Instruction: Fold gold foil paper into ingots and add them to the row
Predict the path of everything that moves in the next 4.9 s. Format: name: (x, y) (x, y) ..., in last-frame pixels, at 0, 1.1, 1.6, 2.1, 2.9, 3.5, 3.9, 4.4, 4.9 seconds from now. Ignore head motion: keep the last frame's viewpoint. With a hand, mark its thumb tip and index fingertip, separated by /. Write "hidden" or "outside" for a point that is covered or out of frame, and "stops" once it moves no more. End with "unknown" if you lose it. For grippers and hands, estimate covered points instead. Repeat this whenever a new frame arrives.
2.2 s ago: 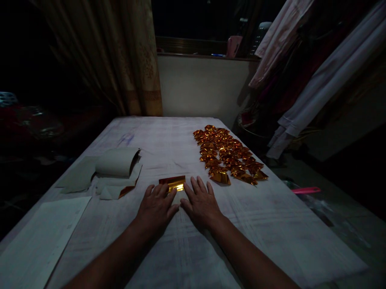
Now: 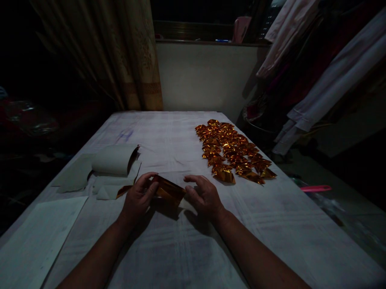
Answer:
gold foil paper sheet: (168, 191) (180, 176) (172, 177) (169, 181) (171, 181) (170, 179) (170, 181) (171, 184) (173, 185)
left hand: (157, 182)/(156, 176) (174, 194)/(169, 174) (162, 183)/(151, 170) (159, 185)/(149, 170) (150, 188)/(155, 188) (177, 203)/(174, 182) (172, 198)/(179, 193) (165, 198)/(166, 199) (162, 197)/(162, 197)
right hand: (188, 187)/(183, 180) (192, 178)/(195, 170) (186, 193)/(191, 166) (189, 185)/(182, 175) (188, 181)/(185, 181) (187, 181)/(184, 178) (186, 193)/(180, 190) (187, 194)/(181, 192) (186, 190)/(187, 194)

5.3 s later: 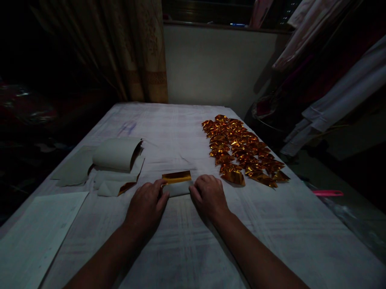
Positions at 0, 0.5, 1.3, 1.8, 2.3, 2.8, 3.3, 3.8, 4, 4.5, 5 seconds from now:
left hand: (166, 192)/(166, 184) (172, 194)/(176, 190) (188, 216)/(188, 194) (183, 221)/(178, 196) (185, 220)/(181, 193) (188, 217)/(184, 192) (183, 210)/(180, 193) (178, 211)/(173, 195) (178, 209)/(174, 194) (181, 211)/(180, 192) (171, 207)/(170, 194)
right hand: (191, 185)/(194, 191) (191, 185)/(195, 189) (187, 193)/(185, 193) (183, 203)/(181, 197) (187, 199)/(187, 197) (192, 199)/(192, 197) (193, 197)/(193, 195) (181, 203)/(180, 194) (180, 204)/(180, 194) (192, 201)/(197, 196) (194, 199)/(196, 195)

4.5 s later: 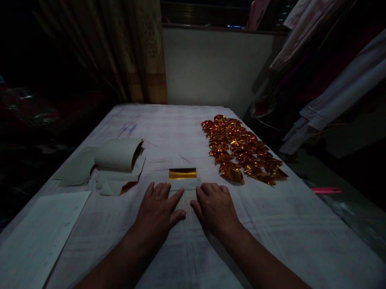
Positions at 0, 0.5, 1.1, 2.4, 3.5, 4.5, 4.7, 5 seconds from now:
gold foil paper sheet: (183, 179) (183, 179) (182, 179) (182, 179) (181, 186) (185, 186) stops
left hand: (182, 210)/(181, 191) (172, 206)/(171, 193) (177, 206)/(173, 194) (168, 188)/(169, 179) (167, 184)/(166, 185) (185, 206)/(184, 187) (184, 206)/(184, 188) (182, 204)/(184, 189)
right hand: (193, 200)/(197, 195) (194, 198)/(197, 194) (182, 203)/(182, 193) (195, 184)/(194, 178) (197, 184)/(195, 185) (205, 188)/(195, 173) (203, 194)/(191, 183) (196, 196)/(192, 193)

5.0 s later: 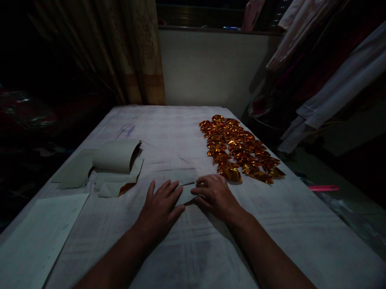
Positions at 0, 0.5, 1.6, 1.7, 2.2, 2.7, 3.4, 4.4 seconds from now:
left hand: (181, 204)/(183, 189) (172, 193)/(175, 193) (190, 214)/(191, 189) (190, 214)/(191, 189) (192, 215)/(191, 189) (191, 215)/(191, 190) (192, 214)/(192, 190) (170, 219)/(171, 195)
right hand: (194, 196)/(191, 193) (194, 187)/(192, 190) (192, 182)/(193, 186) (192, 182)/(194, 186) (193, 182)/(194, 185) (193, 185)/(191, 185) (196, 186)/(189, 181) (194, 185)/(190, 179)

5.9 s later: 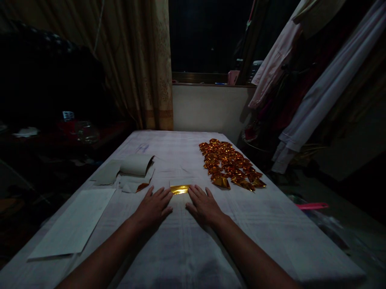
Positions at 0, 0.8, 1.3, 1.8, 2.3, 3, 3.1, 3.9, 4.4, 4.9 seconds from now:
gold foil paper sheet: (180, 188) (184, 184) (186, 182) (186, 186) (186, 184) (185, 185) (185, 185) stops
left hand: (171, 207)/(173, 195) (179, 191)/(181, 191) (183, 189)/(182, 192) (181, 188)/(181, 192) (182, 189)/(180, 192) (182, 189)/(179, 191) (181, 189)/(179, 191) (181, 188)/(180, 189) (179, 189)/(179, 189) (186, 196)/(190, 191)
right hand: (186, 205)/(186, 190) (187, 194)/(186, 182) (186, 191)/(186, 190) (186, 190)/(185, 193) (190, 188)/(189, 193) (189, 190)/(188, 192) (189, 190)/(188, 192) (193, 194)/(193, 194) (193, 193)/(193, 193) (195, 190)/(192, 190)

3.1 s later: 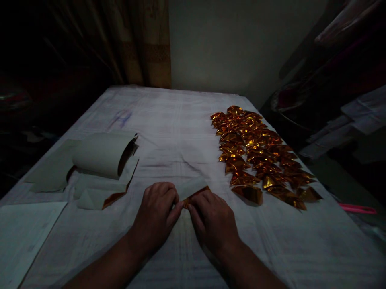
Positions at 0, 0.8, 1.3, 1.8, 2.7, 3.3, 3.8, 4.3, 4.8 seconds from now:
left hand: (180, 202)/(176, 206) (179, 200)/(178, 202) (176, 199)/(176, 200) (187, 216)/(194, 207) (179, 204)/(179, 203) (174, 202)/(183, 198) (179, 220)/(190, 208) (181, 223)/(191, 209) (182, 222)/(193, 208)
right hand: (193, 204)/(191, 208) (199, 207)/(199, 209) (198, 206)/(198, 208) (201, 203)/(198, 203) (202, 205)/(194, 184) (195, 199)/(188, 193) (194, 209)/(191, 207) (196, 198)/(196, 202) (196, 197)/(197, 202)

